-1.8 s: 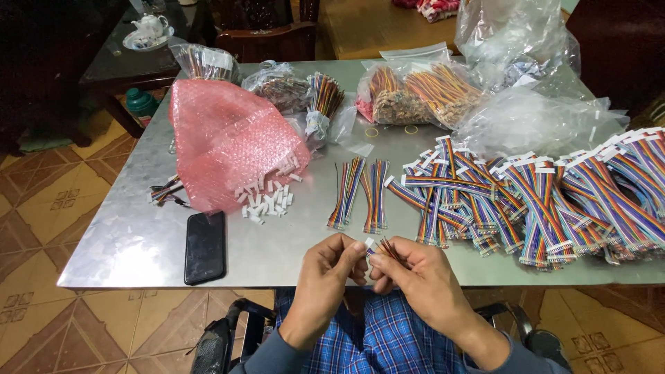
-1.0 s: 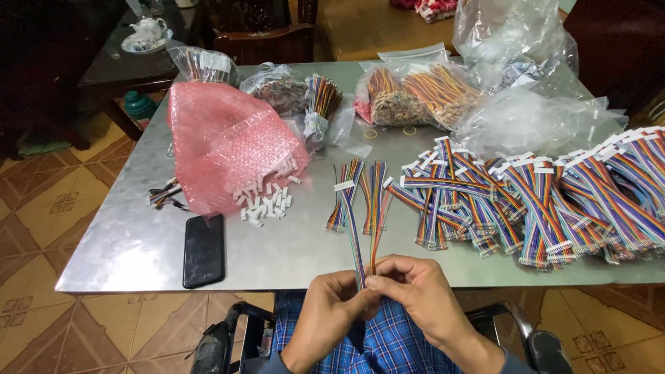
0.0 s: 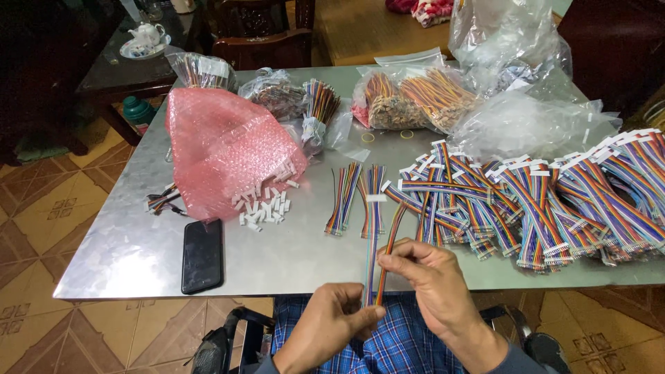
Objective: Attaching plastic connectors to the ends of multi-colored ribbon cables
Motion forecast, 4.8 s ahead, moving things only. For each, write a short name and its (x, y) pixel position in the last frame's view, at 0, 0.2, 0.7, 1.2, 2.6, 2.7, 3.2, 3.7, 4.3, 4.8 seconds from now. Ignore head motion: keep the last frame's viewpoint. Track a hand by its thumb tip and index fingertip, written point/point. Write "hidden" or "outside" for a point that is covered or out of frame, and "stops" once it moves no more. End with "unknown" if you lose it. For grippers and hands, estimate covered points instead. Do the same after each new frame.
rainbow ribbon cable: (378, 265) (381, 277) (371, 323) (387, 326) (403, 321) (402, 321) (404, 320) (417, 320) (417, 315) (396, 286)
left hand: (385, 309)/(372, 321) (390, 328)/(374, 341) (372, 273)/(368, 266) (370, 267)/(363, 277) (359, 270)/(365, 258) (358, 267)/(364, 255) (360, 266)/(365, 257) (365, 266)/(371, 257) (371, 269)/(372, 259) (366, 266)/(366, 254)
right hand: (382, 261)/(384, 260) (390, 245)/(395, 247) (362, 284)/(371, 289) (368, 285)/(380, 292) (377, 271)/(377, 278) (377, 271)/(378, 280) (376, 271)/(378, 280) (382, 270)/(387, 283) (383, 267)/(380, 280) (378, 263)/(374, 271)

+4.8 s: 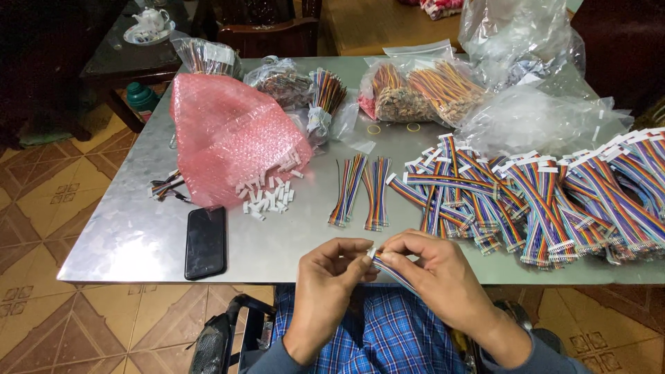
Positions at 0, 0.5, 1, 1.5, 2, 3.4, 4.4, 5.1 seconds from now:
rainbow ribbon cable: (400, 278) (404, 286) (388, 278) (376, 264) (437, 243) (434, 209) stops
rainbow ribbon cable: (376, 195) (376, 195) (376, 195) (376, 195) (376, 195) (375, 235) (389, 247) (393, 286)
left hand: (370, 258)/(370, 246) (370, 259)/(372, 250) (369, 255)/(372, 263) (361, 251)/(363, 266) (368, 229)/(360, 229) (375, 260)/(373, 268) (377, 279)/(373, 292) (370, 323)/(369, 327)
right hand: (383, 255)/(378, 264) (380, 263)/(382, 267) (378, 264)/(377, 274) (374, 274)/(366, 262) (425, 228)/(421, 235) (401, 222)/(385, 246) (370, 271)/(370, 274) (384, 260)/(386, 261)

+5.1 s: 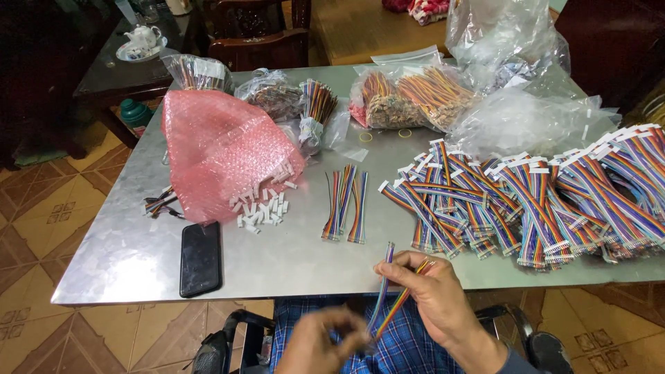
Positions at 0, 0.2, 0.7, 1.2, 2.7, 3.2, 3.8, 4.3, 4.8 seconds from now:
rainbow ribbon cable: (391, 296) (380, 320) (385, 327) (397, 309) (387, 268) stops
white plastic connector: hidden hidden hidden hidden (357, 265) (366, 266) (371, 268) stops
left hand: (368, 334)/(368, 339) (370, 288)/(367, 283) (373, 282)/(362, 291) (365, 269)/(357, 284) (353, 259)/(365, 257) (363, 260)/(370, 254) (367, 272)/(374, 258) stops
right hand: (381, 269)/(383, 270) (363, 291)/(375, 303) (363, 299)/(383, 309) (364, 286)/(366, 291) (375, 276)/(380, 286) (375, 277)/(388, 291) (382, 279)/(385, 289) stops

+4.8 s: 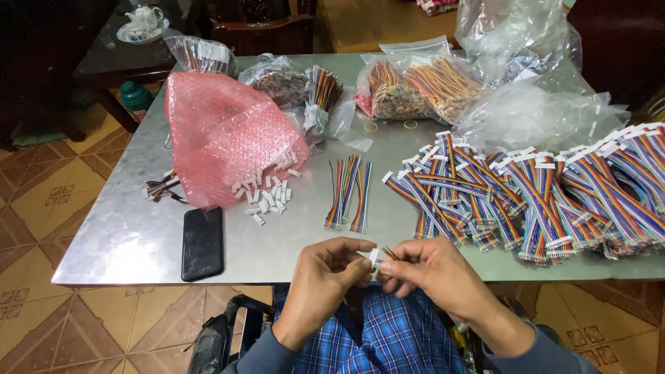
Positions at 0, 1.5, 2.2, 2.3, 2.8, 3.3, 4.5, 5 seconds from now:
rainbow ribbon cable: (390, 258) (375, 245) (384, 278) (385, 283) (388, 321) (410, 310) (408, 316) (416, 318)
white plastic connector: (373, 258) (358, 189) (378, 220) (379, 226) (333, 271) hidden (362, 266) (369, 266)
left hand: (371, 260)/(376, 248) (391, 292)/(382, 303) (392, 326)/(378, 334) (392, 333)/(378, 341) (374, 271)/(371, 270) (370, 265)/(367, 260) (358, 259)/(364, 254) (369, 274)/(371, 257)
right hand: (380, 267)/(381, 277) (375, 264)/(368, 258) (384, 255)/(390, 257) (386, 251)/(391, 255) (366, 285)/(381, 291) (370, 270)/(373, 278) (375, 269)/(376, 284) (380, 274)/(389, 286)

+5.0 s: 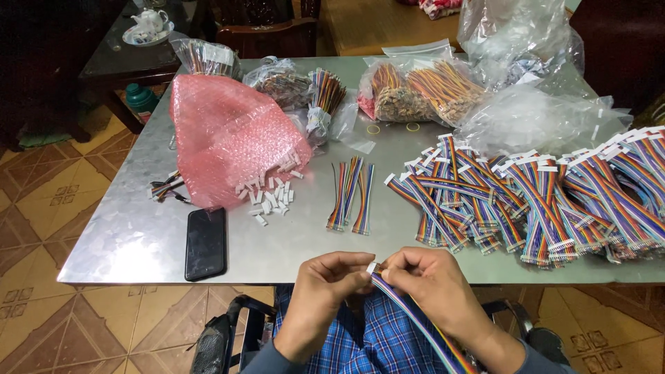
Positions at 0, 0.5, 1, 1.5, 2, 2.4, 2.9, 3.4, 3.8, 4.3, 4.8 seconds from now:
rainbow ribbon cable: (419, 319) (395, 284) (380, 271) (400, 291) (408, 301) (436, 207) stops
rainbow ribbon cable: (365, 201) (365, 201) (365, 201) (365, 201) (365, 201) (365, 201) (356, 173) (375, 222) (374, 245) (391, 264) (386, 308)
white plastic connector: (372, 267) (369, 262) (370, 260) (361, 258) (365, 253) hidden hidden hidden hidden hidden hidden
left hand: (373, 275)/(374, 259) (370, 268)/(371, 255) (372, 268)/(373, 255) (355, 252)/(362, 277) (360, 247)/(365, 268) (364, 234)/(368, 234) (346, 203)/(343, 188) (371, 263)/(359, 235) (367, 278)/(354, 239) (376, 309)/(364, 267) (361, 298)/(354, 269)
right hand: (384, 275)/(392, 288) (380, 267)/(381, 282) (378, 265)/(383, 277) (371, 273)/(373, 282) (383, 284)/(390, 293) (422, 209)/(425, 210) (408, 250)/(412, 249) (369, 265)/(368, 264) (375, 267)/(367, 267) (373, 269)/(370, 266) (365, 277)/(388, 286)

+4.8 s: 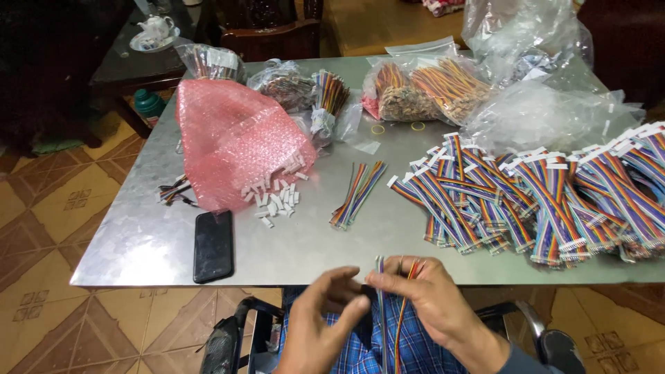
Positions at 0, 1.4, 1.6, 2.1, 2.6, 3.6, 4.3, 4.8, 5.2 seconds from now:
rainbow ribbon cable: (390, 312) (426, 291) (425, 293) (401, 267) (397, 267) (415, 287) (398, 266) stops
white plastic connector: hidden hidden (336, 252) (368, 257) (373, 259) (377, 263) (375, 260) stops
left hand: (366, 300)/(358, 271) (279, 231)/(277, 233) (342, 264)/(341, 247) (367, 258)/(372, 243) (369, 259)/(377, 247) (376, 270)/(381, 252) (373, 266)/(380, 252) stops
right hand: (370, 279)/(393, 288) (387, 266)/(396, 274) (387, 268)/(395, 275) (384, 271)/(384, 277) (383, 270)/(383, 279) (385, 276)/(391, 282) (384, 272)/(388, 278) stops

